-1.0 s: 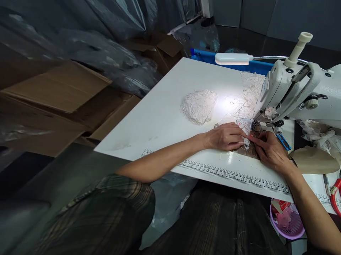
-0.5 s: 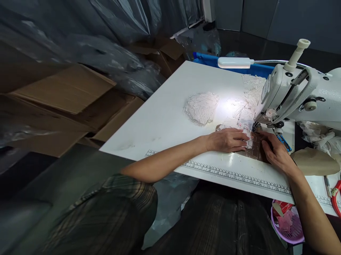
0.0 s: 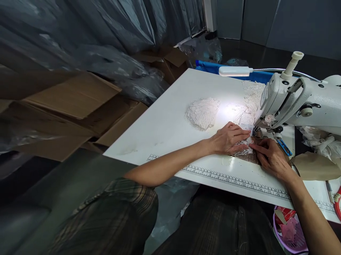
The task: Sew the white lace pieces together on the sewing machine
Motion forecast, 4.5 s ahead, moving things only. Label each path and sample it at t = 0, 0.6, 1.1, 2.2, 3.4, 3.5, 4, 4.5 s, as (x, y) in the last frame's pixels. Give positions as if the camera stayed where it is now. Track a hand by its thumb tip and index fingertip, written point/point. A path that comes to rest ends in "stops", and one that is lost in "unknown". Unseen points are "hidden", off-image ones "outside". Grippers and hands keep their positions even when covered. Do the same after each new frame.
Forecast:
white lace piece: (244, 133) (244, 130) (244, 128) (243, 128) (243, 125) stops
left hand: (247, 148)/(250, 139) (242, 148)/(243, 144) (245, 144)/(244, 146) (243, 146)/(243, 149) (245, 147)/(246, 143) (246, 147)/(247, 140) (244, 140)/(247, 134) (245, 147)/(247, 138)
right hand: (258, 151)/(248, 145) (260, 148)/(251, 142) (255, 157)/(245, 153) (257, 147)/(249, 139) (256, 152)/(247, 145) stops

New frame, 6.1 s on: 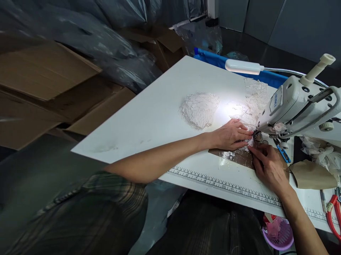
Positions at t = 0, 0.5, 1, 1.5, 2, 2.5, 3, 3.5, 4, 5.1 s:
left hand: (247, 143)/(252, 141) (247, 143)/(251, 141) (248, 144)/(250, 141) (249, 144)/(248, 144) (249, 141)/(250, 141) (251, 138)/(250, 135) (248, 139)/(247, 140) (248, 139)/(246, 142) (249, 139)/(249, 142) (247, 144)/(246, 144)
right hand: (255, 156)/(247, 147) (255, 155)/(247, 146) (255, 154)/(248, 145) (254, 154)/(249, 145) (254, 152)/(249, 143) (259, 151)/(256, 138) (260, 152)/(258, 140) (261, 152)/(257, 141) (260, 152)/(256, 141) (254, 151)/(250, 140)

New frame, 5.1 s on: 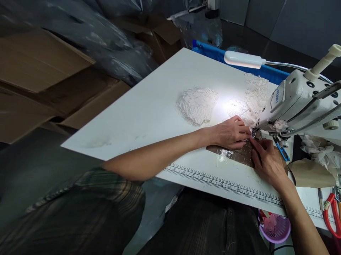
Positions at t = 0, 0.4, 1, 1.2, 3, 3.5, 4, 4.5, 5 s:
white lace piece: (198, 105) (198, 105) (198, 105) (198, 105) (198, 105) (200, 112) (203, 118) (235, 155) (239, 147)
left hand: (245, 142)/(245, 141) (245, 142)/(248, 138) (245, 143)/(250, 135) (246, 140)/(252, 133) (201, 99)/(200, 88) (198, 98)/(199, 100) (217, 110)/(218, 110) (245, 143)/(251, 145) (245, 132)/(241, 124)
right hand: (253, 149)/(249, 137) (253, 148)/(249, 138) (268, 141)/(264, 141) (267, 150)/(265, 145) unknown

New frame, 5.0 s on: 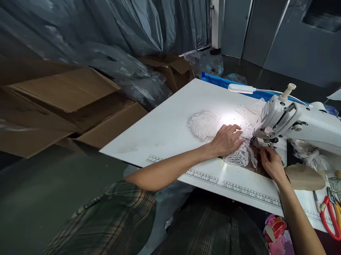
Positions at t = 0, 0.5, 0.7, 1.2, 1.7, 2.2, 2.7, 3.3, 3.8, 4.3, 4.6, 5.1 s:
left hand: (244, 140)/(241, 134) (245, 160)/(249, 154) (246, 161)/(247, 150) (246, 155)/(248, 154) (245, 154)/(246, 154) (245, 154)/(242, 158) (244, 155)/(245, 157) (244, 154)/(247, 156) (244, 154)/(246, 156) (244, 158)/(246, 157) (243, 159)/(244, 158) (245, 152)/(245, 150)
right hand: (261, 149)/(257, 150) (251, 154)/(254, 150) (252, 153)/(254, 151) (249, 159)/(245, 155) (256, 153)/(250, 149) (251, 158)/(245, 151) (258, 154)/(251, 150) (255, 158)/(247, 152) (256, 161)/(247, 153) (253, 163)/(245, 158) (258, 160)/(249, 153) (252, 164)/(245, 156)

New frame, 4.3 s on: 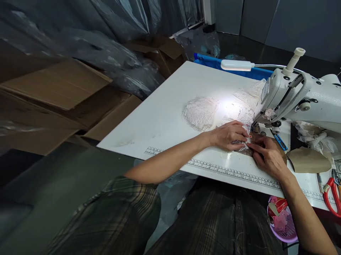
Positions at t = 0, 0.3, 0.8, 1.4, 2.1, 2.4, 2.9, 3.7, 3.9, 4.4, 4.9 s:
white lace piece: (240, 137) (241, 136) (239, 134) (239, 134) (240, 125) (240, 125) (241, 123) stops
left hand: (244, 145)/(246, 144) (244, 146)/(245, 144) (246, 139)/(246, 137) (246, 140)/(245, 136) (246, 134)/(250, 132) (245, 135)/(249, 133) (246, 135)/(250, 133) (246, 134)/(251, 133) (246, 134)/(250, 131) (247, 130)/(250, 127) (247, 125)/(246, 125)
right hand: (254, 150)/(246, 145) (259, 146)/(250, 140) (253, 150)/(246, 143) (253, 151)/(246, 142) (252, 147)/(245, 137) (253, 146)/(246, 137) (252, 145)/(246, 137) (252, 145)/(246, 137) (252, 144)/(246, 136) (251, 141)/(248, 132) (264, 135)/(263, 140)

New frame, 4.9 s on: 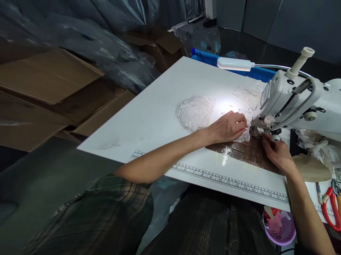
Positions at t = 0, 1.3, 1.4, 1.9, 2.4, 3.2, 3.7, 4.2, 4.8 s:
white lace piece: (240, 123) (238, 120) (238, 120) (238, 118) (237, 116) (238, 115) (237, 110) (236, 117) (236, 117)
white lace piece: (196, 113) (196, 113) (196, 113) (196, 113) (196, 113) (196, 113) (196, 113) (196, 114) (214, 135)
left hand: (245, 128)/(245, 129) (245, 138)/(246, 139) (244, 138)/(245, 139) (245, 140)/(245, 141) (244, 141)/(246, 138) (245, 140)/(249, 133) (245, 132)/(251, 126) (205, 121)/(204, 114) (216, 128)/(216, 132)
right hand: (263, 140)/(262, 145) (262, 142)/(257, 138) (261, 142)/(256, 137) (254, 146)/(247, 137) (252, 145)/(248, 136) (262, 142)/(260, 141) (263, 153)/(259, 144) stops

